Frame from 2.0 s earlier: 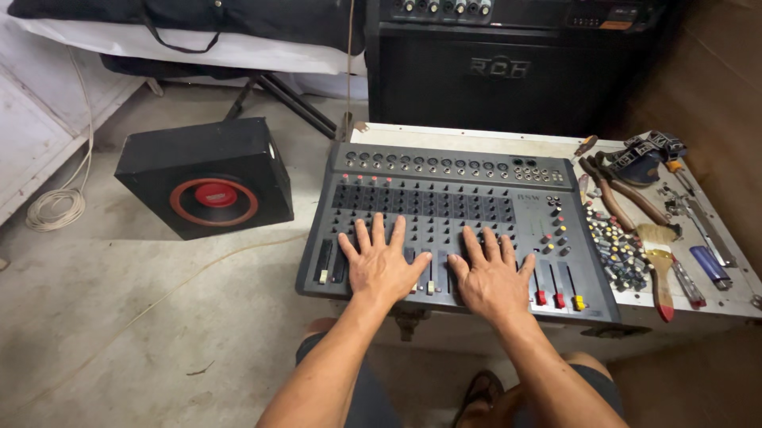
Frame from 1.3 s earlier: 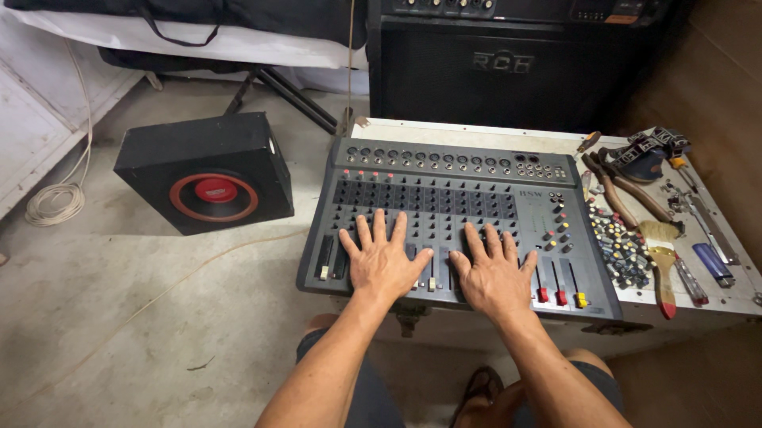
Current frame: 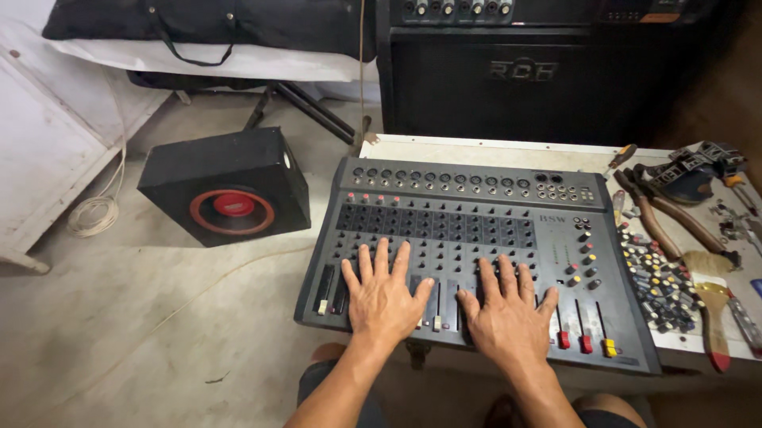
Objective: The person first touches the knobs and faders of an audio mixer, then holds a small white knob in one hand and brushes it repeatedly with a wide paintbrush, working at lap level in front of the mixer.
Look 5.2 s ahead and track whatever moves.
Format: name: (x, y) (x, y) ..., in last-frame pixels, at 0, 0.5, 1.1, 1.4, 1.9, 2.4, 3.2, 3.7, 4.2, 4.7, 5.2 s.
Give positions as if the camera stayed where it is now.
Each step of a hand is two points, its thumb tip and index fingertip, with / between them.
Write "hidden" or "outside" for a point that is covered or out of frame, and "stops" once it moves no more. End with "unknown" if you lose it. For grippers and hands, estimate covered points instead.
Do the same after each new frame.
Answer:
right hand: (463, 294)/(487, 261) (468, 301)/(492, 266) (468, 291)/(493, 257) (468, 288)/(493, 254) (469, 288)/(495, 254) (468, 292)/(492, 257) (469, 284)/(496, 250) (435, 261)/(452, 230) (430, 260)/(449, 228) stops

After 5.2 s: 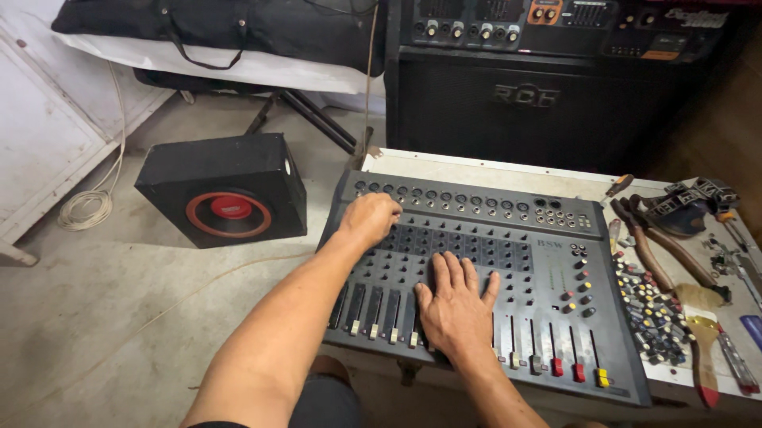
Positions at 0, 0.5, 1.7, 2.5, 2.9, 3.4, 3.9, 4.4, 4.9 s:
wide wooden paintbrush with red tip: (704, 334) (704, 334) (704, 334) (704, 334) (704, 334) (704, 334) (669, 325) (655, 317) (688, 329)
left hand: (399, 215)/(401, 211) (398, 215)/(402, 212) (397, 216)/(401, 215) (404, 204)/(407, 200) (448, 260)/(445, 250) (511, 313)/(514, 302) (592, 361)/(596, 352) (574, 353)/(576, 343) (546, 306)/(544, 298)
right hand: (421, 287)/(442, 255) (422, 287)/(443, 256) (422, 289)/(443, 258) (420, 288)/(442, 256) (420, 290)/(441, 251) (627, 337)/(646, 321) (657, 371)/(696, 380) (652, 352)/(658, 359) (699, 402)/(689, 396)

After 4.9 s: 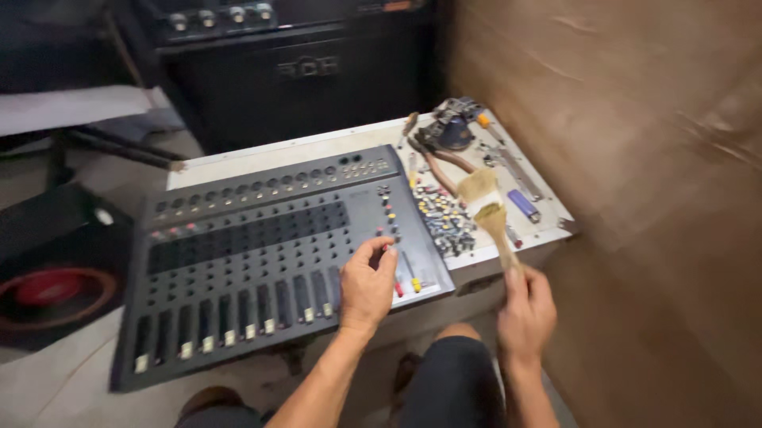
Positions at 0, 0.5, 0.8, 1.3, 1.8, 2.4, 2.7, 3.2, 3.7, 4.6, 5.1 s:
small pale knob with red top: hidden hidden (347, 280) (356, 297) (348, 306) (356, 303) (381, 314) (376, 314) (362, 315) (354, 313) (371, 313)
wide wooden paintbrush with red tip: (493, 222) (437, 315) (433, 338) (468, 344) (468, 344) (461, 353) (467, 344) (479, 345) (477, 352) (469, 349) (431, 369)
left hand: (392, 252)/(391, 245) (362, 279)/(371, 271) (332, 280)/(341, 271) (342, 303)/(351, 292) (337, 313)/(344, 304) (350, 310)/(355, 292) (379, 323)/(383, 308) (371, 321)/(377, 309) (355, 319)/(362, 303) (340, 314)/(350, 306) (365, 321)/(355, 294)
right hand: (517, 273)/(512, 272) (443, 308)/(436, 288) (412, 326)/(412, 297) (448, 328)/(450, 302) (444, 328)/(436, 307) (441, 329)/(440, 302) (445, 331)/(458, 299) (460, 330)/(462, 306) (451, 327)/(446, 312) (444, 329)/(443, 306) (410, 348)/(418, 318)

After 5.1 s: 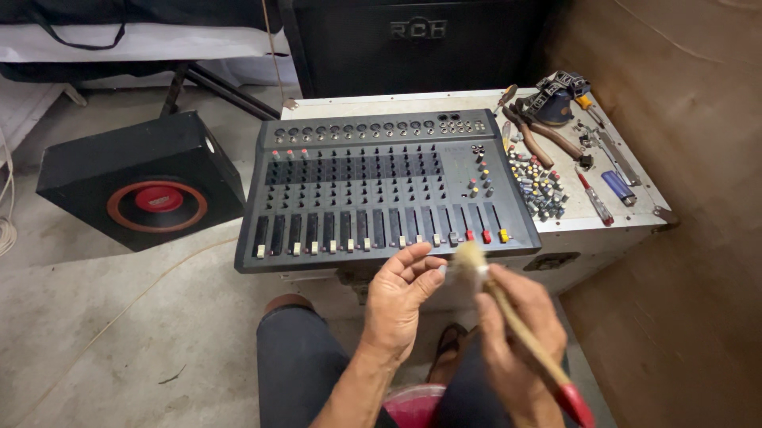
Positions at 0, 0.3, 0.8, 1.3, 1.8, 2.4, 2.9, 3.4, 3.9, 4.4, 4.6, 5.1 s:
small pale knob with red top: (443, 270) (430, 264) (433, 269) (433, 270) (436, 267) (435, 274) (436, 275) (438, 277) (445, 285) (444, 278) (440, 276) (446, 282)
wide wooden paintbrush with red tip: (512, 319) (551, 312) (512, 324) (522, 317) (543, 310) (548, 309) (540, 318) (545, 311) (546, 312) (545, 314) (548, 313) (552, 303)
left hand: (438, 275)/(430, 250) (418, 269)/(420, 256) (423, 269)/(430, 267) (420, 266)/(428, 263) (424, 270)/(428, 260) (420, 279)/(422, 272) (423, 277)/(425, 272) (425, 280)/(426, 272) (430, 286)/(437, 281) (428, 280)/(435, 274) (427, 277)/(436, 271) (436, 283)/(439, 277)
right hand: (487, 301)/(499, 276) (526, 291)/(527, 269) (480, 307)/(479, 287) (494, 299)/(483, 290) (517, 287)/(508, 272) (531, 288)/(518, 277) (518, 304)/(505, 296) (528, 292)/(515, 279) (523, 293)/(511, 285) (525, 300)/(511, 293) (528, 295)/(515, 288) (536, 287)/(525, 272)

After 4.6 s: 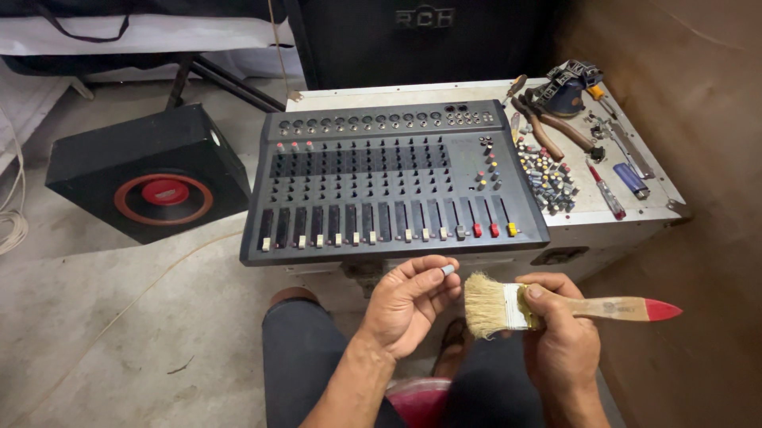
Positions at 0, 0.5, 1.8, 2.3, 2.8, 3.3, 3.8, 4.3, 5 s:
small pale knob with red top: (448, 270) (453, 275) (447, 273) (449, 277) (454, 281) (448, 277) (443, 273) (440, 277) (436, 284)
wide wooden paintbrush with red tip: (557, 308) (562, 297) (553, 314) (556, 310) (565, 307) (553, 314) (556, 300) (540, 312) (556, 318)
left hand: (434, 271)/(443, 264) (443, 277)/(446, 270) (435, 275)/(440, 269) (437, 282)/(439, 272) (442, 284)/(445, 277) (434, 278)/(440, 272) (433, 277)/(439, 268) (438, 285)/(441, 273) (424, 287)/(427, 278)
right hand: (537, 289)/(524, 282) (545, 281)/(535, 265) (530, 299)/(520, 292) (539, 293)/(531, 280) (550, 291)/(542, 277) (533, 297)/(521, 285) (533, 292)/(532, 262) (508, 296)/(501, 279) (534, 303)/(526, 283)

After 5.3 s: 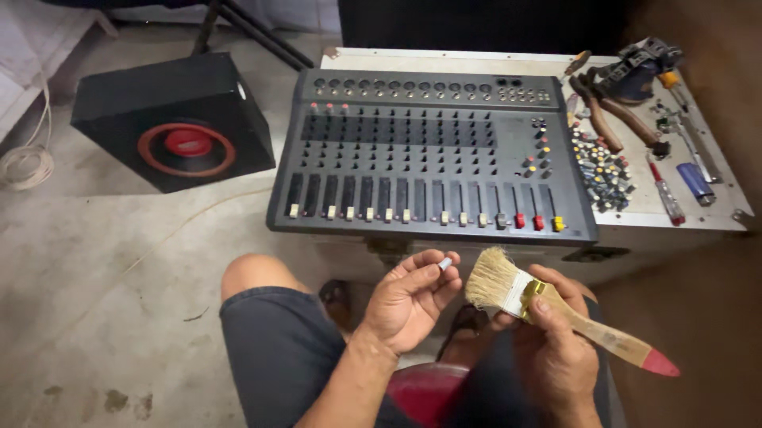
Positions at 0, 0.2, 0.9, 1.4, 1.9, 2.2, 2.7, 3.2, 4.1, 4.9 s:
small pale knob with red top: (445, 263) (451, 266) (481, 258) (469, 252) (460, 257) (470, 264) (468, 264) (460, 255) stops
wide wooden paintbrush with red tip: (557, 306) (568, 309) (594, 285) (585, 314) (565, 314) (585, 302) (551, 306) (551, 311) (570, 305) (551, 308)
left hand: (431, 270)/(436, 260) (436, 270)/(441, 262) (464, 261)/(471, 253) (455, 255)/(463, 247) (448, 260)/(452, 248) (455, 265)/(463, 260) (456, 263)/(464, 256) (448, 258)/(454, 250) (449, 261)/(454, 255) (452, 263)/(458, 254)
right hand: (544, 302)/(536, 271) (554, 296)/(546, 266) (571, 280)/(567, 258) (558, 300)/(548, 283) (537, 297)/(529, 281) (563, 294)/(560, 269) (521, 292)/(513, 281) (521, 297)/(514, 286) (536, 288)/(530, 278) (521, 297)/(516, 289)

